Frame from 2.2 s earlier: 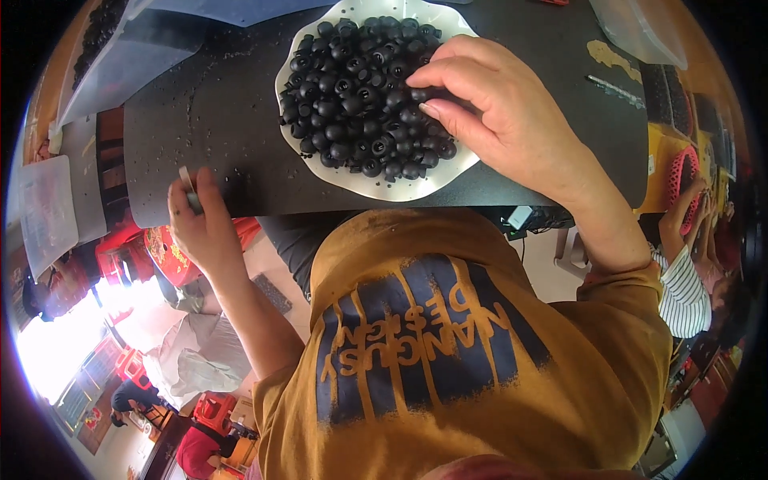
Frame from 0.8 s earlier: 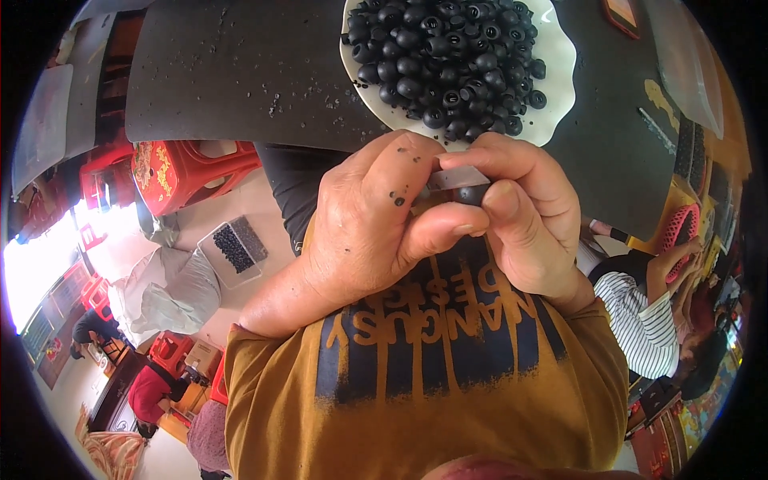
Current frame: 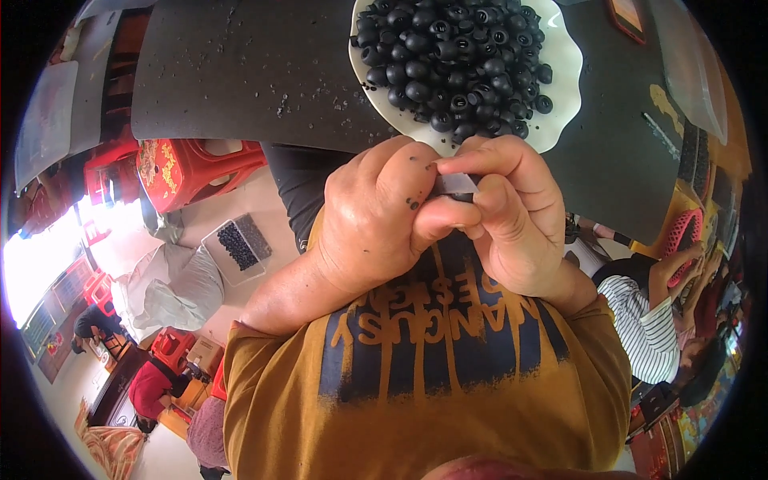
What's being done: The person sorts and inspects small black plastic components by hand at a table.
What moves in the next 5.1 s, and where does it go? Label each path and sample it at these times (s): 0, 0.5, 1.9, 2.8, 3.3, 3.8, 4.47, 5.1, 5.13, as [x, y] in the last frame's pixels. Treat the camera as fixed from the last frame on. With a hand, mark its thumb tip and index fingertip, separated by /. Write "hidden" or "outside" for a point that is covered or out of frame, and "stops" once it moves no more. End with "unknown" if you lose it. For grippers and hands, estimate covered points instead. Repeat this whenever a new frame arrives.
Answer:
small trimming knife with gray-green handle: [437, 187] [418, 190] [437, 201] [166, 7] [247, 121] [260, 121] [416, 175] [440, 188] [439, 188]
round black plastic component: [544, 73] [544, 73] [544, 73] [544, 73] [544, 73] [577, 68] [530, 158] [484, 190] [483, 190]
left hand: [486, 227]/[430, 176] [488, 238]/[419, 170] [477, 228]/[414, 188] unknown
right hand: [500, 190]/[456, 163] [503, 189]/[472, 163] [488, 181]/[465, 166] [478, 202]/[469, 170] [580, 102]/[586, 86] [560, 89]/[570, 74] [552, 156]/[505, 149] [513, 174]/[481, 170] [514, 174]/[482, 170]

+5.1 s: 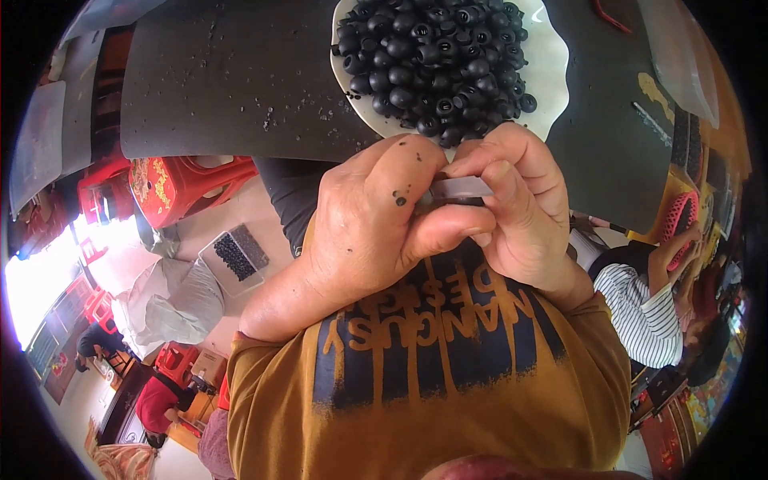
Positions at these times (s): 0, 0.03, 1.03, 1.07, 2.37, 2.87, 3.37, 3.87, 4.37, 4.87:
small trimming knife with gray-green handle: [428, 194] [428, 194] [404, 194] [403, 189] [256, 138] [284, 156] [310, 159] [322, 169] [337, 183] [367, 212]
round black plastic component: [469, 199] [469, 199] [448, 185] [448, 182] hidden hidden hidden hidden hidden hidden
round black plastic component: hidden hidden hidden hidden hidden hidden hidden [480, 95] [510, 162] [468, 188]
left hand: [494, 246]/[435, 174] [494, 246]/[435, 173] [475, 248]/[421, 178] [473, 234]/[424, 175] [234, 94]/[271, 98] [261, 99]/[297, 105] [295, 102]/[327, 116] unknown
right hand: [500, 177]/[468, 174] [502, 177]/[469, 175] [480, 179]/[457, 178] [476, 181]/[455, 174] [508, 46]/[518, 39] [519, 46]/[527, 32] [482, 121]/[482, 89] [494, 115]/[499, 91] [543, 174]/[490, 124] [500, 172]/[454, 158]

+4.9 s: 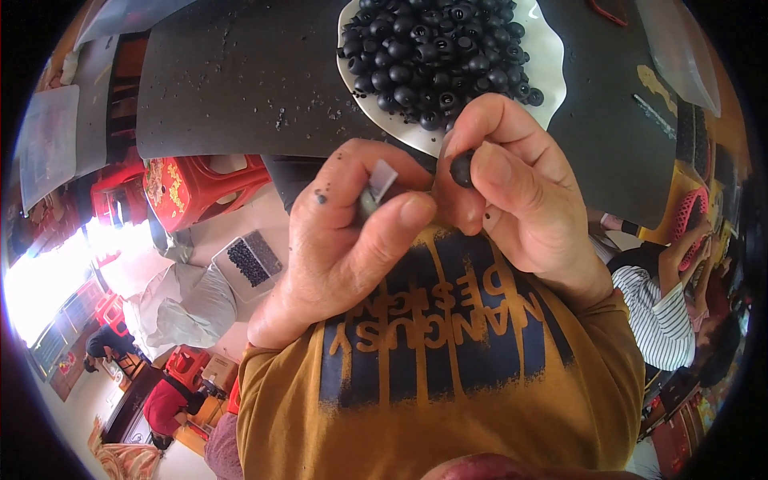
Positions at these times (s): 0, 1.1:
small trimming knife with gray-green handle: [372, 197] [408, 191]
round black plastic component: [464, 169] [445, 189]
left hand: [423, 203]/[410, 178] [476, 232]/[425, 161]
right hand: [492, 151]/[452, 144] [476, 159]/[451, 171]

